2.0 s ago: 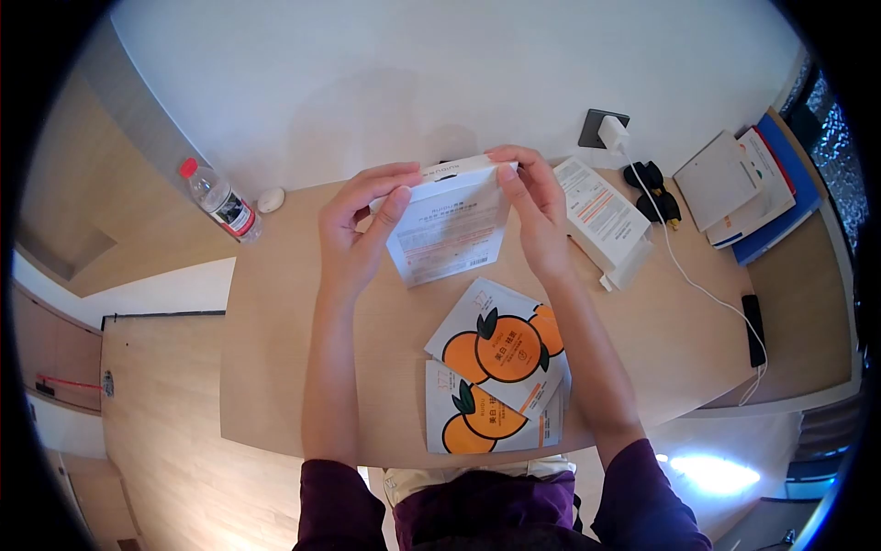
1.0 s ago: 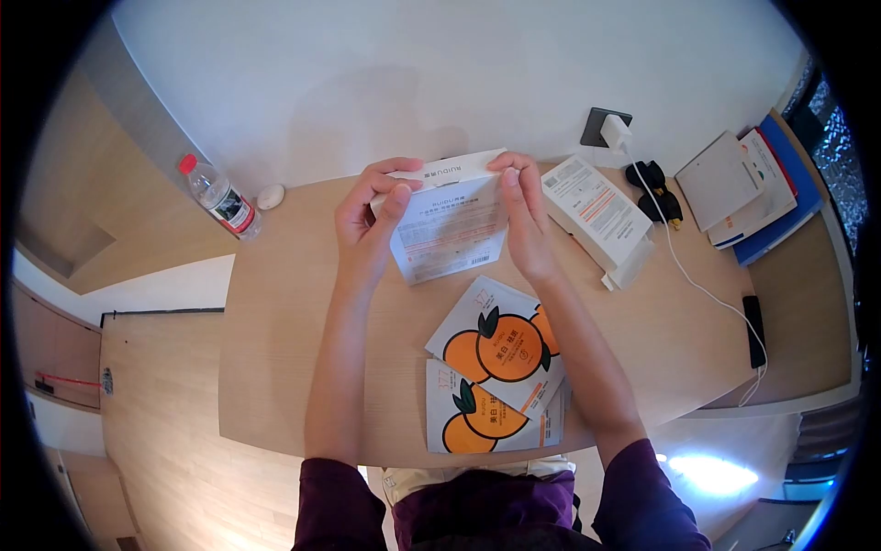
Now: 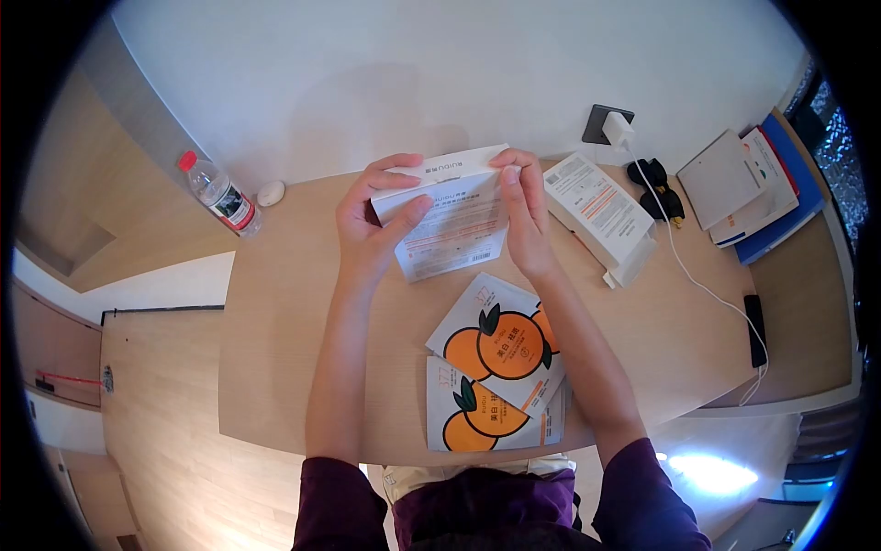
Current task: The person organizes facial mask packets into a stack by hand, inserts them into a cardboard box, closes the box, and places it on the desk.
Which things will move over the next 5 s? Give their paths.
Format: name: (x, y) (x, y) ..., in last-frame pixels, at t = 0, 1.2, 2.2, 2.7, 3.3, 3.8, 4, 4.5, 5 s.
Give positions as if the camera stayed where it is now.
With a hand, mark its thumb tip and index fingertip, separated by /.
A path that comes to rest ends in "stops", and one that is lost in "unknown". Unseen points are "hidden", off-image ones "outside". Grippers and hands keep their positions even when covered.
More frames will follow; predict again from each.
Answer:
white mask box with orange print: (446, 216) (428, 197) (429, 198) (409, 190) (359, 200) (354, 192) stops
orange-print facial mask packet: (501, 342) (501, 342) (501, 342) (501, 342) (501, 342) (503, 345) (504, 332) (441, 257) (368, 208)
orange-print facial mask packet: (483, 412) (483, 412) (483, 412) (483, 412) (483, 412) (483, 412) (483, 412) (483, 412) (511, 355)
left hand: (428, 202)/(415, 187) (425, 221)/(413, 211) (423, 221)/(414, 210) (385, 201)/(377, 194) (356, 237)/(350, 204) (450, 277)/(445, 250) (466, 309)/(457, 276) (406, 238)/(403, 208) (347, 185)/(340, 171)
right hand: (511, 172)/(495, 164) (476, 210)/(469, 206) (475, 209)/(467, 208) (483, 206)/(468, 201) (474, 220)/(466, 210) (506, 332)/(509, 284) (508, 319)/(503, 272) (487, 358)/(449, 284) (505, 336)/(459, 276)

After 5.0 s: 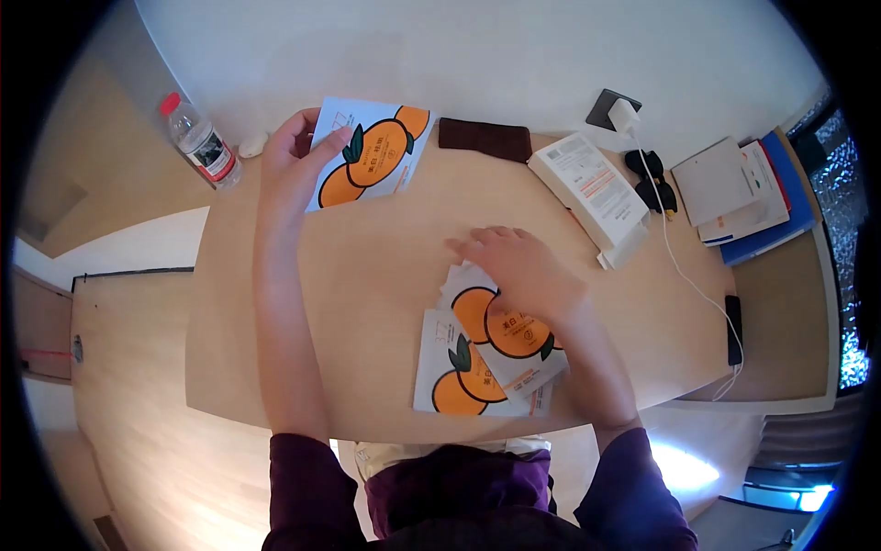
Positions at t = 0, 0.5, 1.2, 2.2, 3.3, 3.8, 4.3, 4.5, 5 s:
orange-print facial mask packet: (373, 154) (386, 155) (395, 154) (451, 302) (471, 243) (481, 227) (497, 226) (486, 206) (394, 188)
orange-print facial mask packet: (508, 328) (502, 294) (497, 235) (518, 282) (488, 287) hidden hidden hidden hidden
orange-print facial mask packet: (467, 375) (456, 379) (534, 297) (534, 297) (534, 297) (534, 297) (534, 297) (534, 297) (504, 287)
left hand: (347, 130)/(340, 116) (360, 130)/(352, 115) (371, 129)/(363, 114) (456, 256)/(450, 240) (452, 204)/(456, 162) (470, 230)/(476, 181) (493, 221)/(485, 189) (461, 195)/(456, 178) (372, 171)/(366, 157)
right hand: (498, 308)/(455, 240) (451, 364)/(405, 298) (498, 232)/(515, 193) (490, 234)/(506, 230) (504, 223)/(498, 191) (513, 223)/(504, 175) (529, 222)/(527, 178) (536, 201)/(540, 155) (512, 286)/(534, 247)

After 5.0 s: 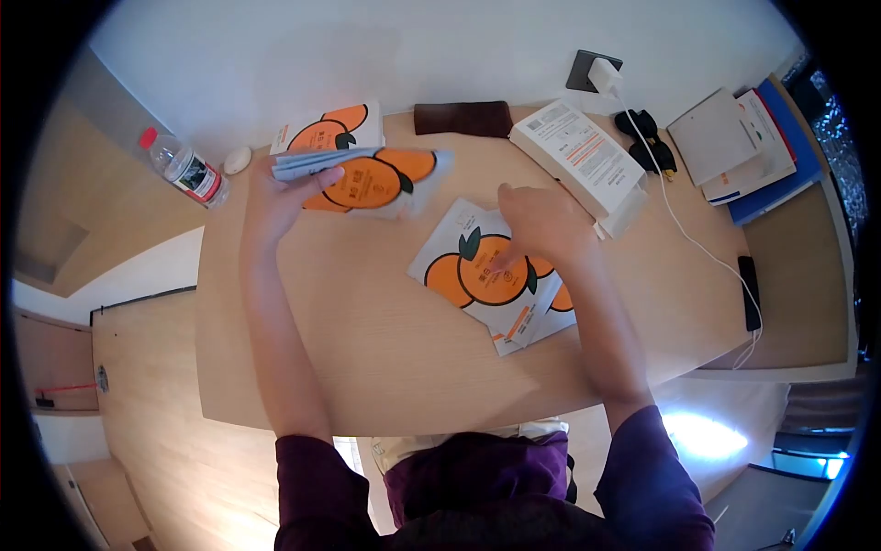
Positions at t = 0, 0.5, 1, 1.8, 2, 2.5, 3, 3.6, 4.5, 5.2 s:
orange-print facial mask packet: (365, 183) (382, 262) (385, 271) (400, 267) (399, 275) (404, 296) (408, 292) (409, 280) (433, 178) (432, 172)
orange-print facial mask packet: (489, 270) (502, 275) (496, 281) (480, 289) (473, 316) hidden hidden hidden hidden hidden
orange-print facial mask packet: (551, 321) (551, 321) (551, 321) (551, 321) (551, 321) (517, 275) (518, 275) (506, 272) hidden hidden
left hand: (338, 171)/(332, 158) (350, 243)/(360, 229) (350, 260)/(357, 242) (359, 264)/(386, 199) (378, 260)/(399, 197) (369, 258)/(361, 253) (371, 259)/(361, 242) (390, 255)/(384, 216) (409, 178)/(381, 150) (421, 194)/(390, 162)
right hand: (500, 267)/(520, 224) (536, 260)/(558, 231) (523, 254)/(543, 222) (425, 237)/(426, 229) (407, 247)/(401, 235) (522, 234)/(550, 212) (532, 243)/(562, 236) (466, 224)/(482, 229) (473, 184)/(493, 134) (467, 183)/(483, 145)

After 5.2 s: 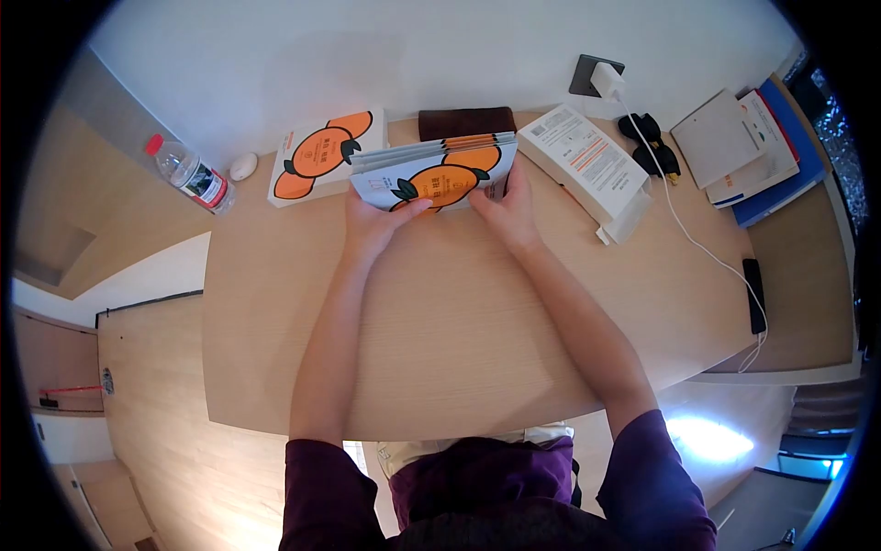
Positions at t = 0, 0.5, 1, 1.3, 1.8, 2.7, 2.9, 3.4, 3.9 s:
open-flapped white mask box: (584, 165) (584, 165) (584, 165) (584, 165) (584, 165) (584, 165) (583, 165) (430, 203) (422, 213)
orange-print facial mask packet: (436, 179) (436, 179) (436, 178) (438, 182) (436, 190) (726, 232) (711, 215) (622, 245) (548, 287)
left hand: (426, 200)/(395, 169) (423, 198)/(398, 175) (424, 197)/(405, 174) (424, 198)/(405, 172) (422, 208)/(403, 175) (627, 223)/(637, 195) (597, 216)/(604, 192) (398, 230)/(408, 223) (420, 295)/(434, 262)
right hand: (472, 189)/(487, 151) (474, 186)/(485, 151) (467, 190)/(480, 162) (468, 193)/(477, 165) (457, 216)/(458, 180) (722, 236)/(713, 211) (707, 230)/(697, 210) (647, 262)/(611, 244) (577, 292)/(557, 266)

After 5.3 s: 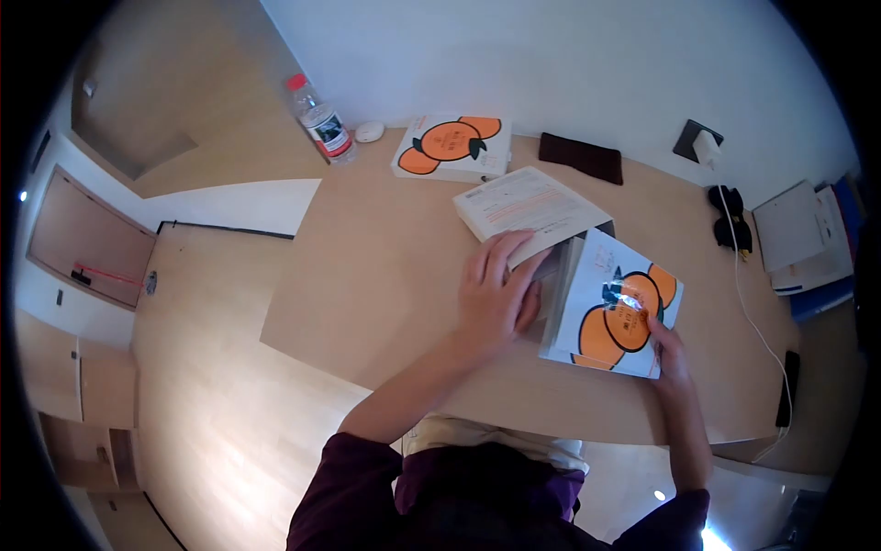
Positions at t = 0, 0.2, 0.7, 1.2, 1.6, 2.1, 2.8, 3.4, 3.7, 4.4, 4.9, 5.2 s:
orange-print facial mask packet: (615, 304) (614, 309) (612, 316) (615, 322) (613, 315) (611, 329) (626, 302) (624, 297) (623, 296) (625, 294) (627, 294) (633, 291)
left hand: (528, 287)/(542, 251) (526, 289)/(539, 258) (522, 288)/(535, 262) (533, 296)/(536, 270) (537, 299)/(542, 269) (546, 297)/(543, 263) (545, 315)/(558, 284) (545, 305)/(566, 277) (546, 293)/(561, 259) (548, 288)/(566, 265) (549, 297)/(576, 290) (544, 296)/(569, 289)
right hand: (648, 318)/(636, 303) (644, 319)/(638, 299) (643, 324)/(642, 302) (646, 323)/(640, 308) (644, 322)/(636, 306) (641, 328)/(640, 309) (656, 308)/(653, 295) stops

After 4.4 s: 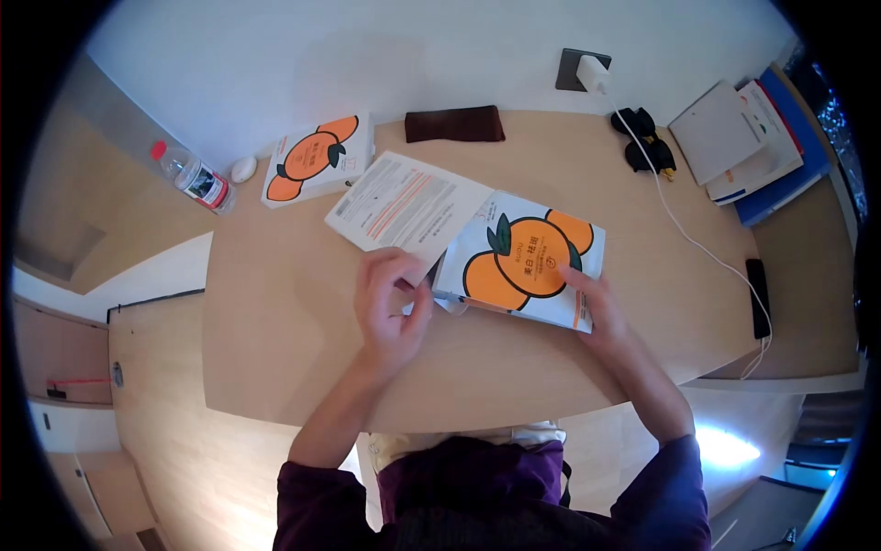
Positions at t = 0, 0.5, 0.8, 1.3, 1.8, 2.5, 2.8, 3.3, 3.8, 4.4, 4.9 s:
open-flapped white mask box: (409, 212) (412, 213) (419, 212) (437, 218) (484, 242) (453, 250) (426, 176) (425, 175) stops
orange-print facial mask packet: (524, 260) (529, 258) (533, 254) (553, 244) (599, 262) (561, 227) hidden hidden hidden hidden hidden
left hand: (424, 283)/(427, 256) (431, 291)/(454, 277) (424, 292)/(446, 278) (364, 239)/(343, 215) (413, 270)/(393, 241) (407, 256)/(394, 230) (382, 192)/(361, 176) (390, 198)/(378, 182) (390, 200)/(375, 181) (393, 201)/(377, 184) (388, 197)/(369, 182)
right hand: (561, 265)/(554, 253) (550, 274)/(559, 254) (550, 271)/(555, 249) (552, 257)/(562, 239) (597, 251)/(581, 237) (558, 226)/(542, 219) (499, 168)/(510, 148) (490, 184)/(516, 147) (471, 199)/(504, 151) (489, 190)/(511, 161) (503, 176)/(506, 162)

